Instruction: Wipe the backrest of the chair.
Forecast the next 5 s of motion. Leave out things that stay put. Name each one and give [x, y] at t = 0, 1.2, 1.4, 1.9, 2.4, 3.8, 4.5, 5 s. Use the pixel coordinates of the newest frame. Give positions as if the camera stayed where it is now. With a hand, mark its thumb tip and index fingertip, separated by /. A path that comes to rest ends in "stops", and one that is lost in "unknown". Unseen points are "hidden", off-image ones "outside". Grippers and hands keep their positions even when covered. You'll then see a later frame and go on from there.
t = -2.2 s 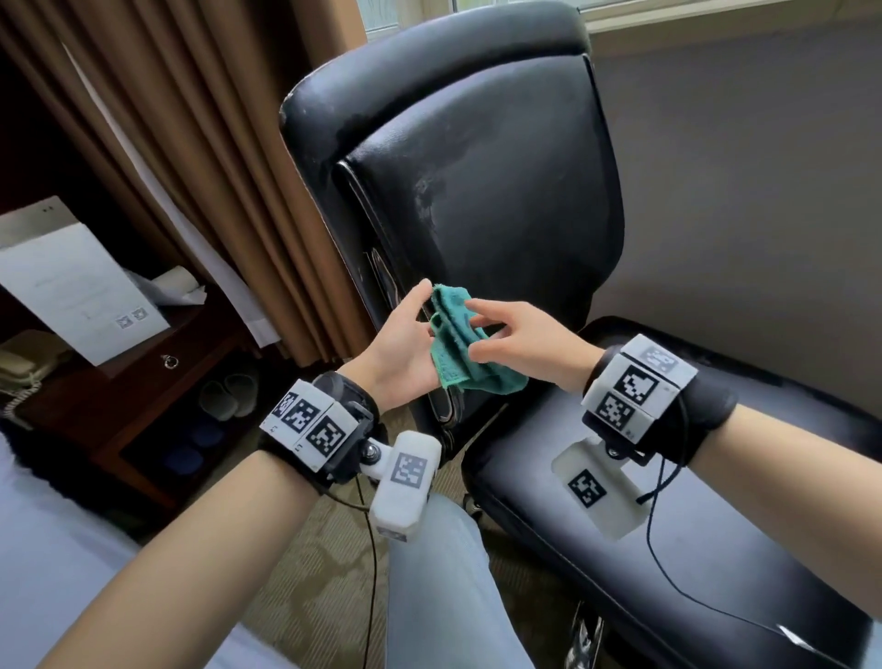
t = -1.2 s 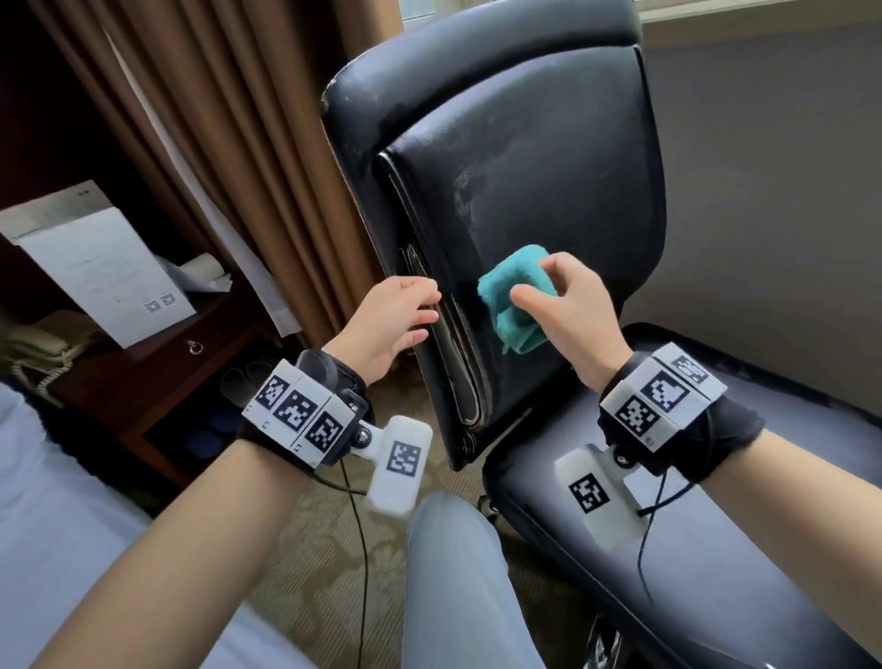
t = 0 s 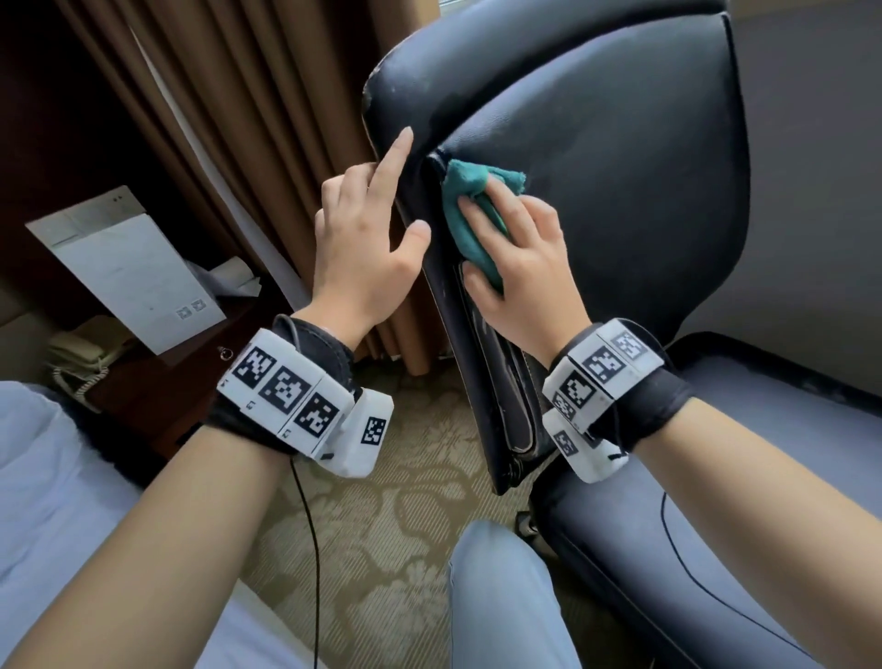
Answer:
teal cleaning cloth: [473, 210] [531, 341] [559, 377] [573, 438] [544, 411] [560, 375] [570, 406] [579, 444]
left hand: [417, 219]/[396, 131] [448, 279]/[380, 166] [453, 303]/[379, 180] [450, 302]/[378, 176] [463, 296]/[377, 175] [470, 257]/[398, 148] [496, 256]/[399, 150] [492, 253]/[395, 152]
right hand: [470, 261]/[468, 203] [545, 370]/[532, 322] [572, 388]/[571, 335] [579, 447]/[558, 410] [544, 454]/[510, 452] [569, 404]/[552, 364] [582, 410]/[559, 375] [589, 442]/[567, 417]

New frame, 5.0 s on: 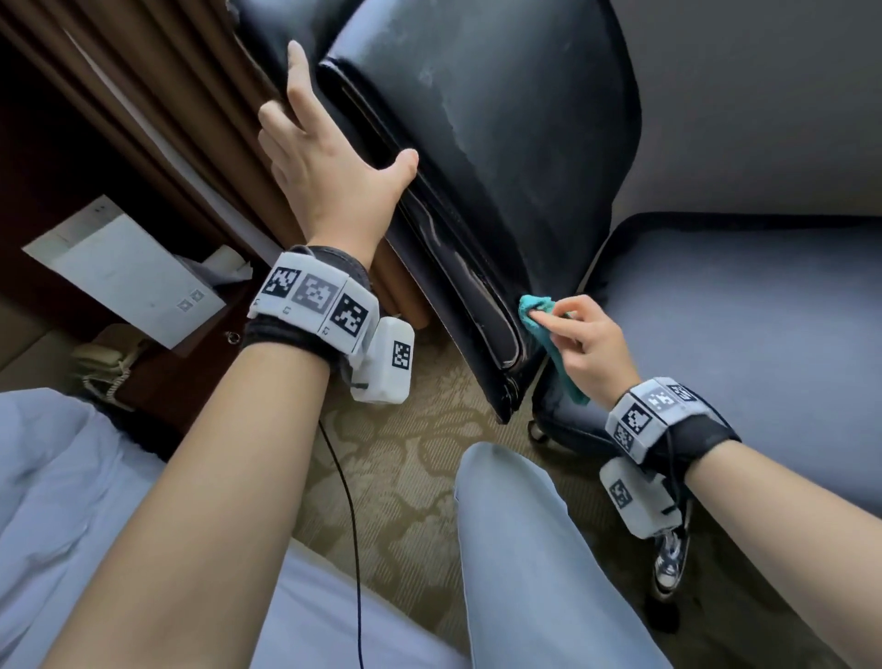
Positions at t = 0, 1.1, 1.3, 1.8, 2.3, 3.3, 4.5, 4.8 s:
teal cleaning cloth: [546, 335] [488, 267] [534, 322] [471, 241] [520, 328] [533, 360] [531, 350] [523, 381]
left hand: [410, 148]/[288, 58] [402, 151]/[284, 58] [407, 153]/[294, 61] [405, 150]/[292, 60] [432, 194]/[318, 130] [465, 235]/[353, 205] [467, 230]/[361, 190] [468, 228]/[361, 188]
right hand: [555, 331]/[531, 313] [502, 263]/[474, 244] [537, 313]/[513, 295] [465, 230]/[449, 185] [521, 319]/[512, 288] [531, 356]/[534, 321] [533, 338]/[534, 304] [528, 364]/[529, 338]

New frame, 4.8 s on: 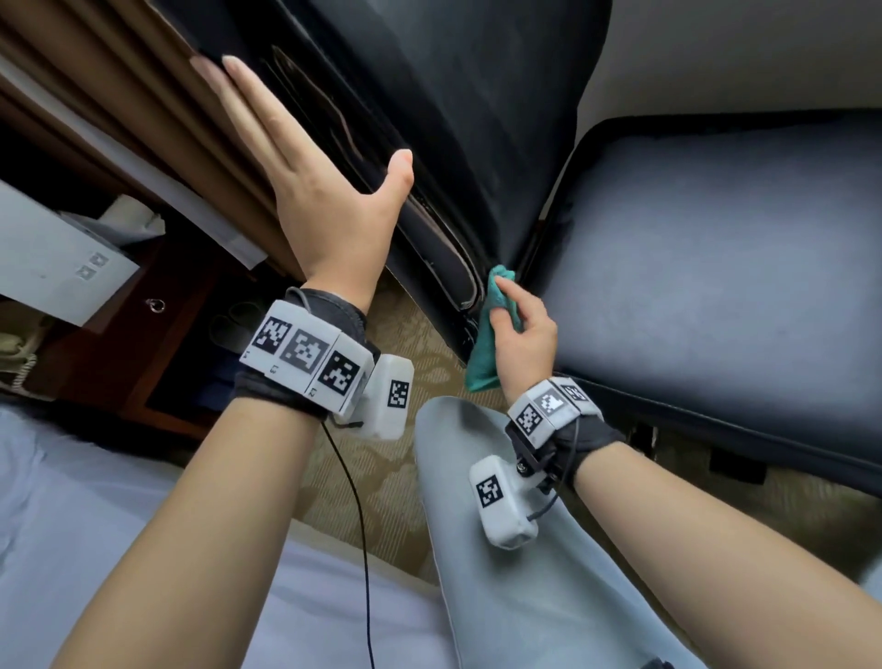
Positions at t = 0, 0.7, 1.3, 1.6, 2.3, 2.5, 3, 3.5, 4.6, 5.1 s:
teal cleaning cloth: [488, 331] [483, 339] [466, 341] [471, 336] [479, 335] [489, 305] [488, 310] [454, 346] [534, 360] [477, 350]
left hand: [401, 142]/[239, 89] [396, 145]/[249, 104] [392, 150]/[256, 118] [395, 151]/[257, 113] [448, 231]/[330, 177] [446, 231]/[325, 179] [445, 236]/[333, 173] [433, 239]/[331, 173] [449, 244]/[355, 197] [466, 240]/[358, 218]
right hand: [493, 311]/[492, 280] [488, 323]/[493, 297] [477, 330]/[492, 305] [476, 331]/[492, 303] [478, 330]/[497, 305] [489, 313]/[496, 283] [498, 298]/[497, 269] [467, 330]/[484, 308] [537, 350]/[539, 325] [481, 343]/[476, 323]

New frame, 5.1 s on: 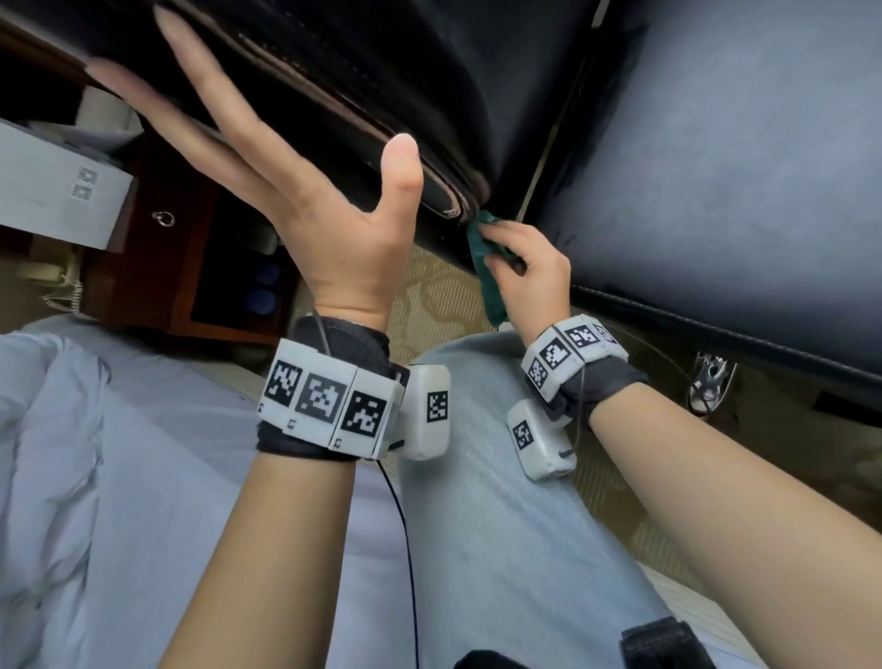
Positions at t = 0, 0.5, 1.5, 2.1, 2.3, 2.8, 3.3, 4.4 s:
teal cleaning cloth: [487, 266] [488, 274] [474, 259] [473, 281] [476, 281] [479, 291] [477, 295] [463, 286]
left hand: [399, 118]/[229, 97] [412, 117]/[236, 107] [408, 132]/[234, 88] [412, 133]/[235, 90] [377, 143]/[199, 102] [428, 209]/[280, 144] [443, 219]/[316, 118] [450, 222]/[304, 93]
right hand: [492, 256]/[484, 227] [498, 262]/[486, 228] [481, 251]/[487, 203] [468, 282]/[495, 231] [487, 278]/[501, 226] [476, 295]/[502, 239] [486, 302]/[504, 241] [473, 279]/[497, 232]

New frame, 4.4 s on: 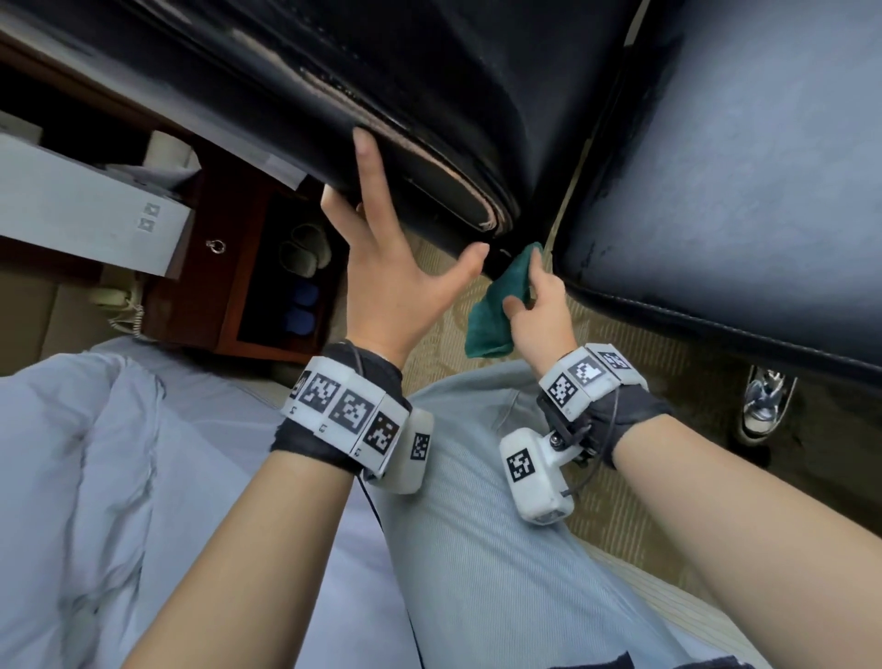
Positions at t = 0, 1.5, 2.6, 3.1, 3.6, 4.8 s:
teal cleaning cloth: [499, 303] [515, 338] [527, 333] [506, 307] [465, 309] [501, 249]
left hand: [488, 241]/[357, 128] [477, 206]/[364, 103] [477, 190]/[326, 152] [441, 200]/[307, 136] [373, 230]/[284, 143] [364, 239]/[280, 141]
right hand: [509, 296]/[532, 250] [529, 325]/[533, 276] [536, 324]/[536, 289] [523, 303]/[535, 247] [479, 299]/[491, 239] [511, 256]/[526, 165]

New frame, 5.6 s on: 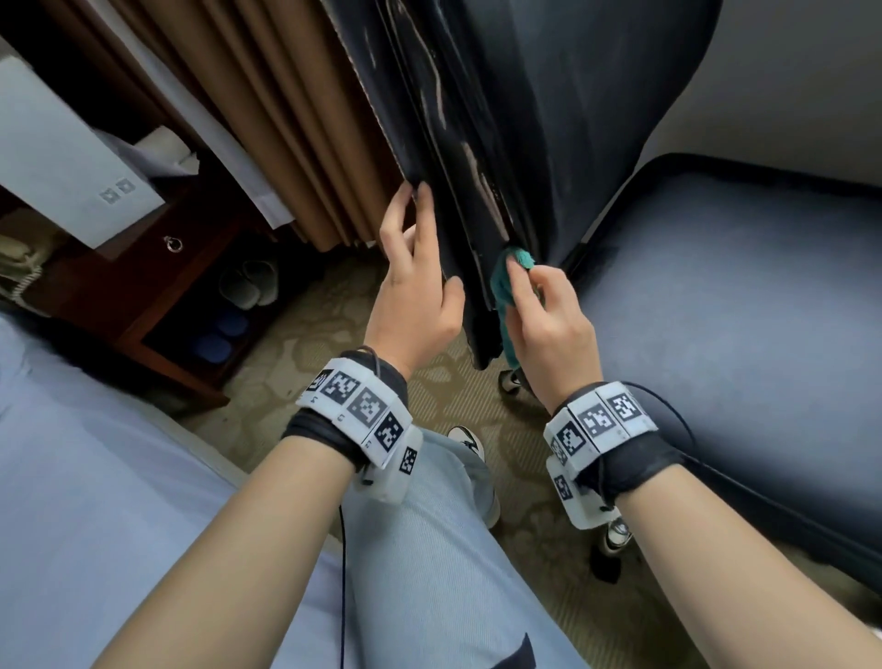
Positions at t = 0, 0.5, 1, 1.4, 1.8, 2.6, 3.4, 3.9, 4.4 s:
teal cleaning cloth: [506, 292] [512, 304] [525, 307] [492, 326] [460, 192] [485, 250] [500, 305] [499, 259] [494, 233]
left hand: [449, 275]/[419, 190] [456, 269]/[449, 239] [506, 236]/[524, 251] [477, 279]/[482, 261] [434, 150]/[416, 138] [501, 264]/[474, 224] [510, 304]/[490, 285] [511, 259]/[491, 237] [508, 233]/[488, 198]
right hand: [519, 295]/[518, 258] [528, 272]/[518, 244] [544, 254]/[524, 264] [495, 293]/[501, 270] [485, 206]/[475, 146] [526, 125]/[461, 55] [533, 100]/[449, 50] [492, 134]/[450, 50] [491, 140]/[458, 47]

